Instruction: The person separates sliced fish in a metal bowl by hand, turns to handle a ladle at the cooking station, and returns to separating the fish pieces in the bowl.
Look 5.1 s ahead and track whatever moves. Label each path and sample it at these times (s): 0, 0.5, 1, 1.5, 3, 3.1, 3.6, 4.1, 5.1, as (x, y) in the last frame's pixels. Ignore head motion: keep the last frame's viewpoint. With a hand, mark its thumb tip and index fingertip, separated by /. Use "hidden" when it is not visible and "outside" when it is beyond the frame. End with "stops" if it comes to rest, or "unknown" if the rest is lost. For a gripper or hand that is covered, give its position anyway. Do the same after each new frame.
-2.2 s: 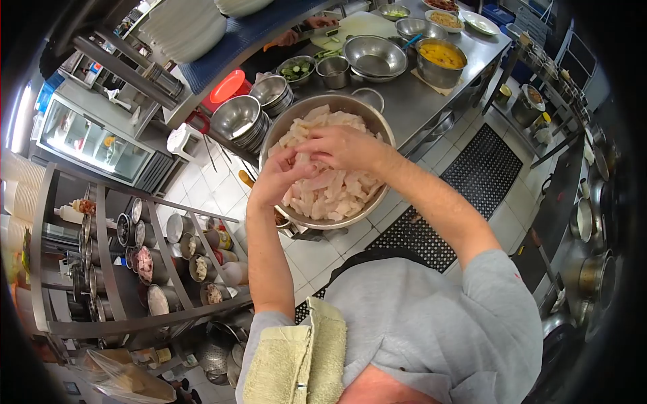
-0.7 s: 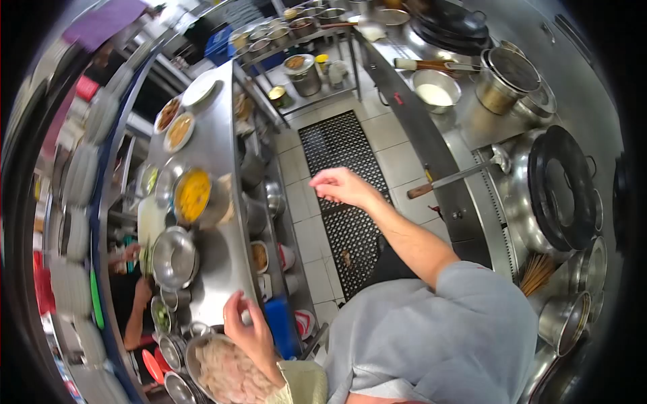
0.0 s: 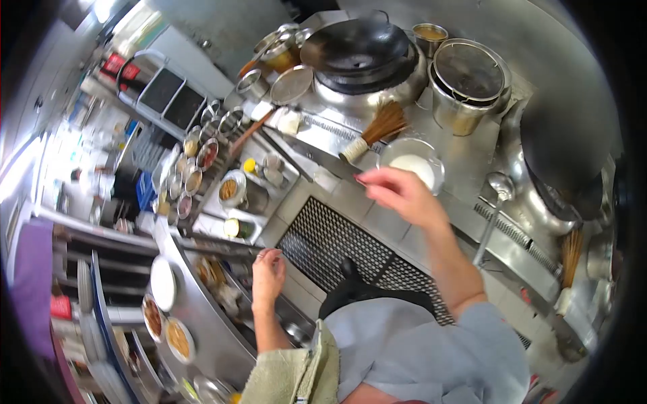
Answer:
long metal ladle with wooden handle: (490, 224) (490, 224) (490, 224) (490, 224) hidden hidden hidden hidden (502, 238)
left hand: (280, 259)/(279, 252) (252, 193)/(253, 187) (239, 192)/(239, 187) (248, 193)/(248, 186) (418, 242)/(416, 242) (430, 239)/(427, 239) (467, 262)/(461, 259) (420, 318)/(416, 317) (375, 349)/(374, 347)
right hand: (372, 193)/(362, 181) (397, 217)/(399, 207) (366, 192)/(370, 180) (414, 224)/(419, 213) unknown

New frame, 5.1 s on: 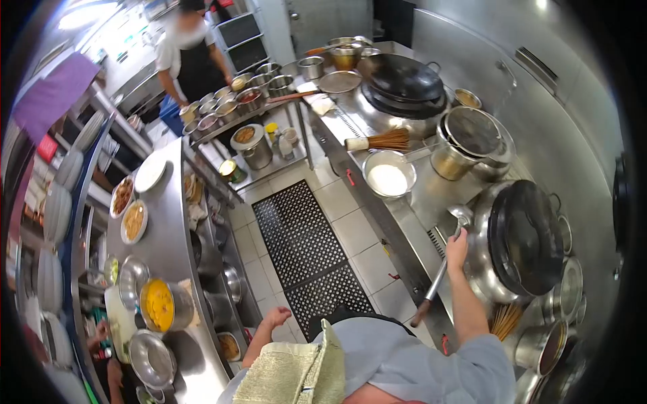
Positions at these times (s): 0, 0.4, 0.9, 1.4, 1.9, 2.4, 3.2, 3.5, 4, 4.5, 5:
long metal ladle with wooden handle: (442, 269) (431, 251) (414, 291) hidden hidden hidden hidden hidden hidden hidden hidden
left hand: (291, 314)/(291, 314) (297, 344)/(295, 340) outside outside outside outside outside outside outside outside outside
right hand: (454, 236)/(461, 226) (446, 223)/(458, 215) (372, 247)/(368, 226) outside outside outside outside outside outside outside outside

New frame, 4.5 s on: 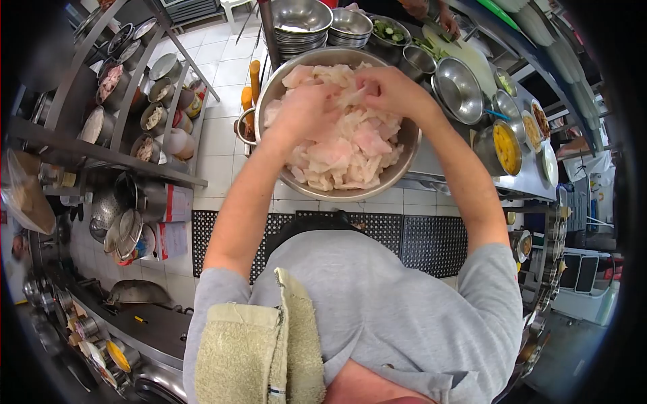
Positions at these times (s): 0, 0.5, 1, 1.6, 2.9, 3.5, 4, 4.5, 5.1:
pale raw fish slice: hidden hidden hidden hidden (366, 89) (380, 93) (379, 91) (380, 88) hidden
left hand: (340, 115)/(333, 101) (330, 95)/(322, 89) (310, 90)/(308, 80) (312, 112)/(328, 95) (348, 88)/(352, 76) (371, 101)/(371, 93) (376, 101)/(369, 97) (379, 98)/(367, 93) (280, 151)/(275, 134)
right hand: (368, 98)/(362, 86) (405, 71)/(405, 63) (372, 114)/(367, 101) (393, 70)/(394, 62) (378, 95)/(368, 74) (390, 91)/(380, 73) (387, 97)/(381, 83) (385, 95)/(386, 84) (401, 122)/(397, 106)

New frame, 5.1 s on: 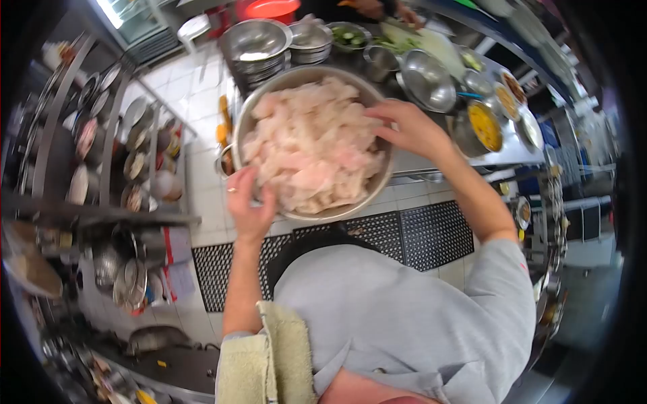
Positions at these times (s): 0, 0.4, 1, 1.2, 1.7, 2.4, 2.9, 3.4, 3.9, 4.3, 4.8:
left hand: (264, 184)/(256, 169) (259, 189)/(256, 179) (273, 165)/(267, 159) (306, 184)/(303, 177) (307, 199)/(306, 196) (289, 176)/(286, 162) (318, 193)/(315, 174) (320, 191)/(318, 177) (322, 191)/(319, 174) (315, 211)/(313, 198) (336, 198)/(338, 187)
right hand: (376, 132)/(368, 116) (345, 177)/(326, 166) (351, 138)/(345, 126) (335, 168)/(327, 159) (320, 147)/(315, 142) (331, 188)/(321, 177) (330, 174)/(326, 167) (373, 169)/(366, 155) (351, 198)/(346, 184) (346, 194)/(337, 178) (369, 145)/(363, 133)

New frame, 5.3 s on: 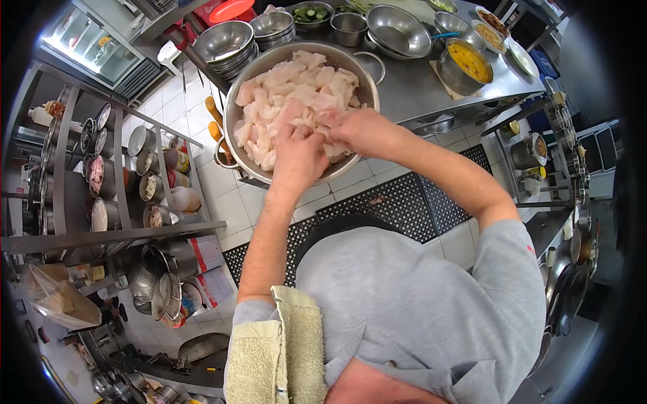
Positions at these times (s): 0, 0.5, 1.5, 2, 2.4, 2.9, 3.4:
left hand: (322, 156)/(321, 145) (321, 162)/(321, 153) (328, 152)/(328, 146) (306, 141)/(305, 120) (287, 165)/(285, 149) (276, 176)/(273, 163) (267, 180)/(268, 188)
right hand: (341, 137)/(325, 127) (344, 132)/(337, 131) (338, 121)/(333, 112) (352, 107)/(347, 100) (343, 134)/(336, 132) (354, 105)/(349, 98) (352, 117)/(343, 105)

